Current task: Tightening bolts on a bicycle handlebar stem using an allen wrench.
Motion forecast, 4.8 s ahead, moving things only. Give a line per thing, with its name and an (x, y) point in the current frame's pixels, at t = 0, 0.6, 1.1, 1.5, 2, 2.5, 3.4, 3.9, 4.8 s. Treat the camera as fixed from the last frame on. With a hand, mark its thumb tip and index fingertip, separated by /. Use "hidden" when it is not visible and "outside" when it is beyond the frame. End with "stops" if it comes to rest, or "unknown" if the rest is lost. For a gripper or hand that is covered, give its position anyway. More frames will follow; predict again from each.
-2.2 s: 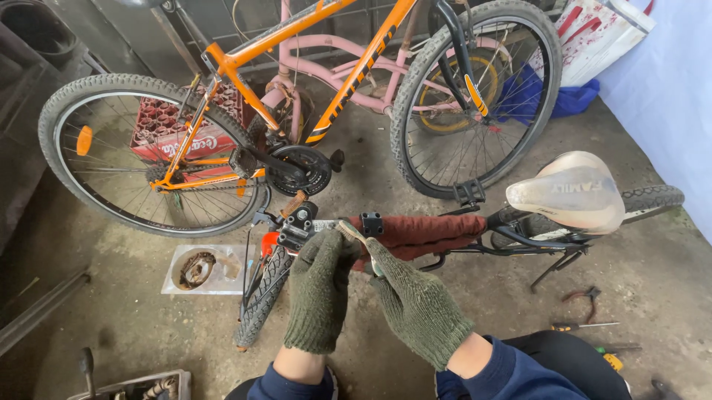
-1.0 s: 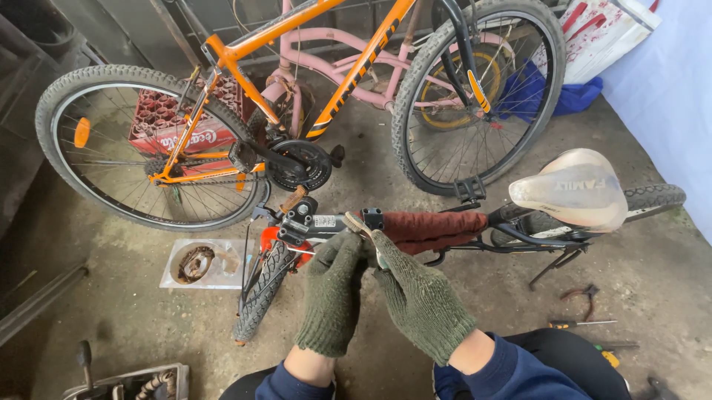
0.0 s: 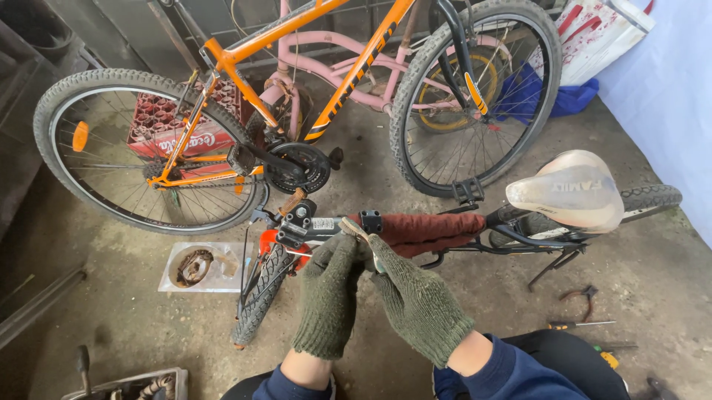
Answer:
left hand: (347, 243)/(363, 240) (349, 243)/(364, 239) (340, 238)/(356, 234) (329, 237)/(339, 235) (337, 238)/(350, 233) (335, 237)/(352, 238) (320, 231)/(335, 223) (334, 234)/(347, 226) (328, 237)/(340, 233)

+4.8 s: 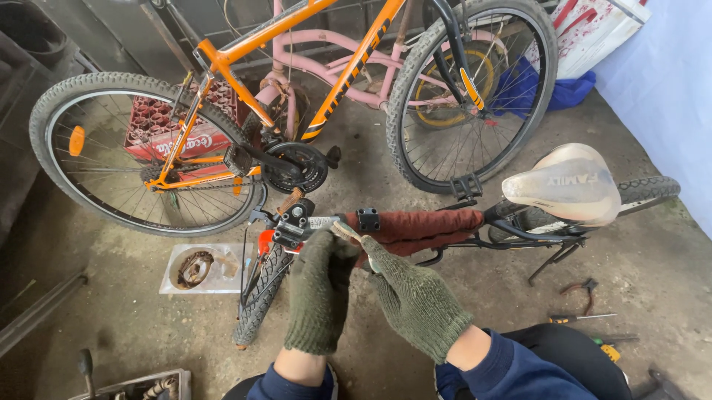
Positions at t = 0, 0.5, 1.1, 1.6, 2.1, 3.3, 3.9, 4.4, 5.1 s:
left hand: (324, 238)/(336, 233) (314, 238)/(322, 226) (343, 242)/(356, 229) (349, 244)/(364, 234) (334, 240)/(347, 227) (334, 242)/(348, 239) (352, 247)/(368, 247) (331, 240)/(342, 237) (340, 243)/(351, 243)

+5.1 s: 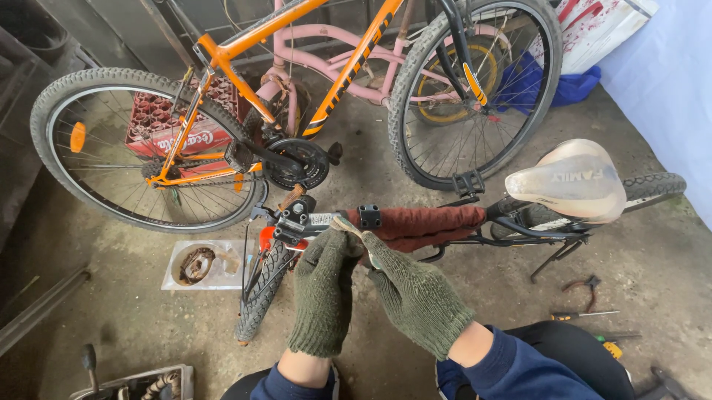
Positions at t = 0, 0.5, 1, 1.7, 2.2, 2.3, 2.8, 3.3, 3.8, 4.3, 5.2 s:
left hand: (338, 240)/(350, 240) (344, 239)/(360, 238) (332, 239)/(341, 235) (332, 238)/(346, 235) (349, 242)/(365, 241) (346, 241)/(362, 241) (327, 238)/(341, 231) (346, 242)/(360, 240) (327, 238)/(339, 235) (339, 240)/(352, 236) (335, 239)/(348, 240)

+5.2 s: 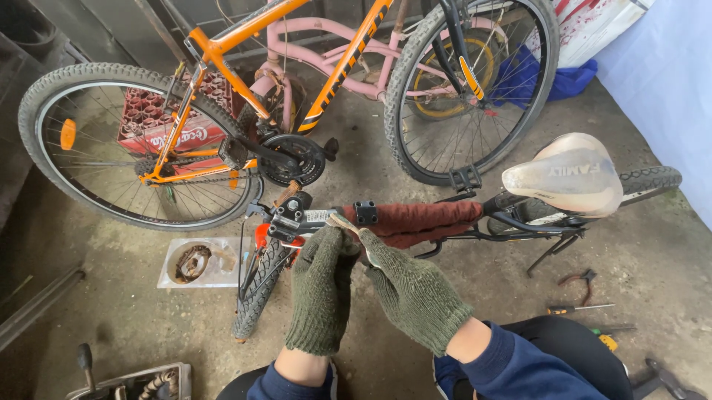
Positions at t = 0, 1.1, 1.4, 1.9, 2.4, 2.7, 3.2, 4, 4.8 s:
left hand: (332, 235)/(345, 236) (331, 234)/(342, 236) (328, 231)/(337, 227) (337, 231)/(342, 218) (332, 233)/(336, 210) (338, 235)/(339, 210) (340, 232)/(345, 215) (332, 233)/(333, 215) (323, 232)/(327, 217)

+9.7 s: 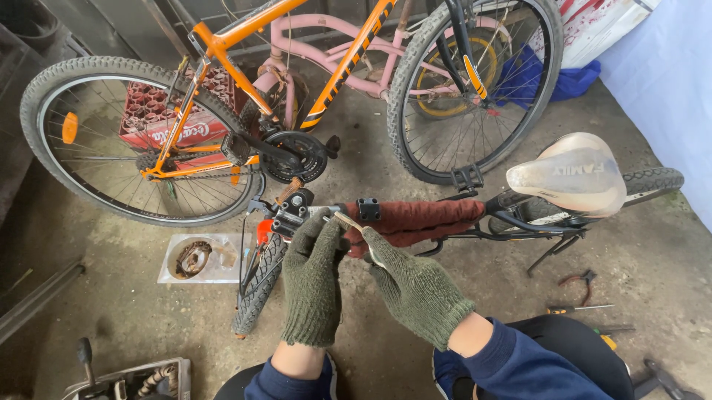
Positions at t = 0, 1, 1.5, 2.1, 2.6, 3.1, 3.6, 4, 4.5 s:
left hand: (332, 227)/(338, 212) (331, 228)/(334, 214) (340, 229)/(344, 214) (333, 224)/(341, 211) (346, 231)/(349, 216) (333, 226)/(337, 214) (342, 228)/(347, 217) (334, 225)/(341, 213) (335, 226)/(339, 215)

